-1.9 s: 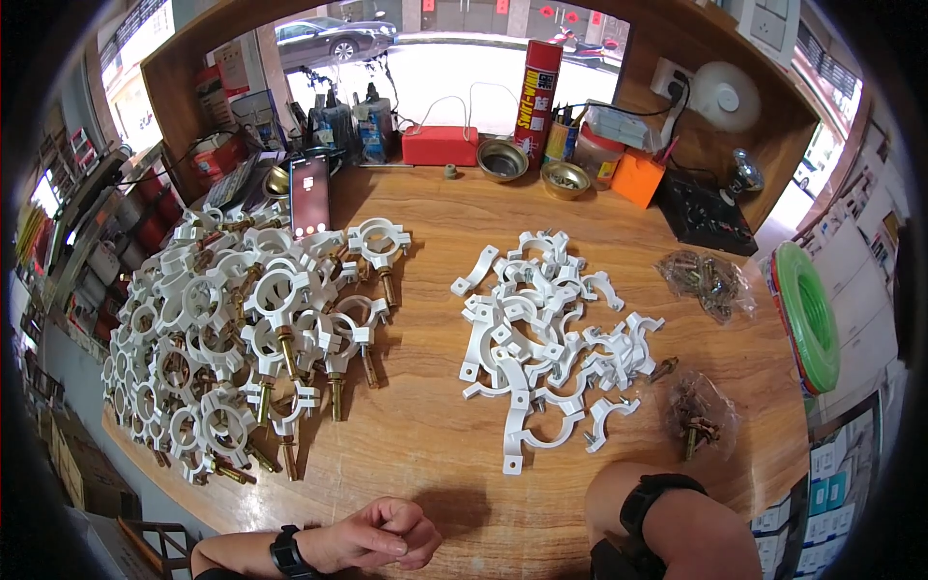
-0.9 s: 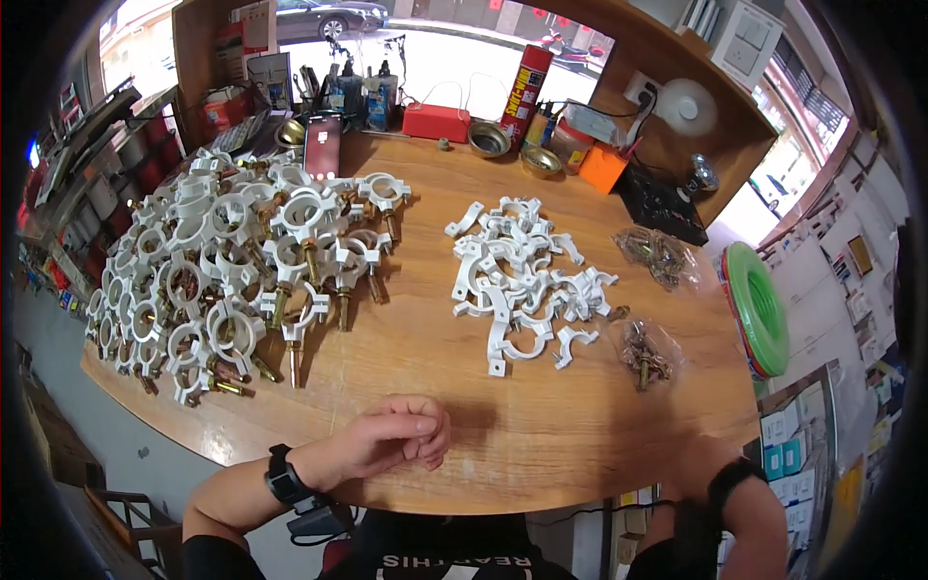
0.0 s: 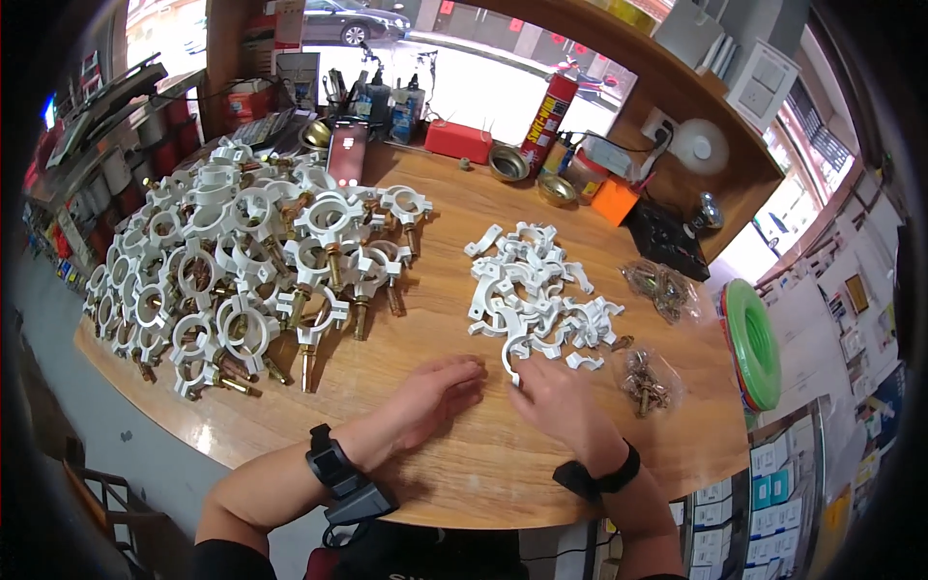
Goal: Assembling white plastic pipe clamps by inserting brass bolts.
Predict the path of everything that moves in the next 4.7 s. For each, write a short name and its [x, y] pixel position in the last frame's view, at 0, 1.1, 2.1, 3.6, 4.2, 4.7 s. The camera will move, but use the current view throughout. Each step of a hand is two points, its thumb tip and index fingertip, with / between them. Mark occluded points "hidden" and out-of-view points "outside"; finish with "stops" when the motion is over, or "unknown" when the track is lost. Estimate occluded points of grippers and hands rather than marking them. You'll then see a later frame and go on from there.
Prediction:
long white plastic clamp half: [509, 352] [449, 393] [438, 395] hidden hidden hidden
small white plastic clamp half: [581, 361] [581, 361] [570, 362] [483, 362] stops
left hand: [470, 364]/[481, 362] [459, 355]/[474, 367] [452, 352]/[469, 372] [493, 386]/[475, 328] [484, 388]/[481, 337] [478, 387]/[478, 339]
right hand: [517, 386]/[524, 378] [613, 338]/[611, 339] [589, 370]/[586, 358] [508, 363]/[507, 368] [501, 363]/[497, 360] [501, 370]/[499, 361]

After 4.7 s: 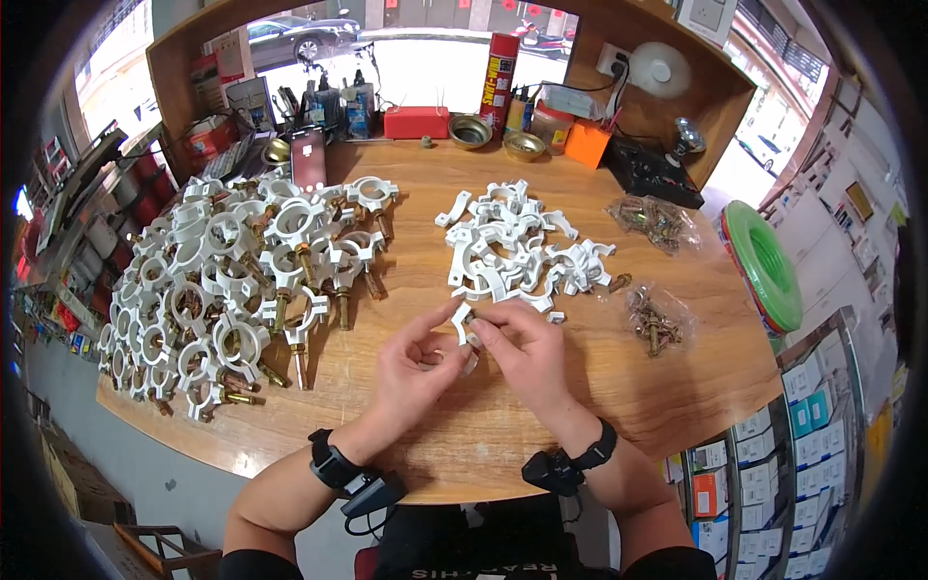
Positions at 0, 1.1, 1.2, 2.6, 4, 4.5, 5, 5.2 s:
small white plastic clamp half: [463, 323] [478, 322] [480, 322] [494, 298] [501, 298] [497, 300] stops
left hand: [464, 352]/[455, 304] [484, 347]/[476, 304] [484, 347]/[476, 304] [499, 327]/[483, 286] [508, 326]/[494, 287] [501, 326]/[487, 292] stops
right hand: [481, 329]/[478, 321] [496, 317]/[494, 320] [498, 316]/[498, 318] [516, 293]/[506, 296] [514, 297]/[513, 295] [513, 298]/[508, 299] stops

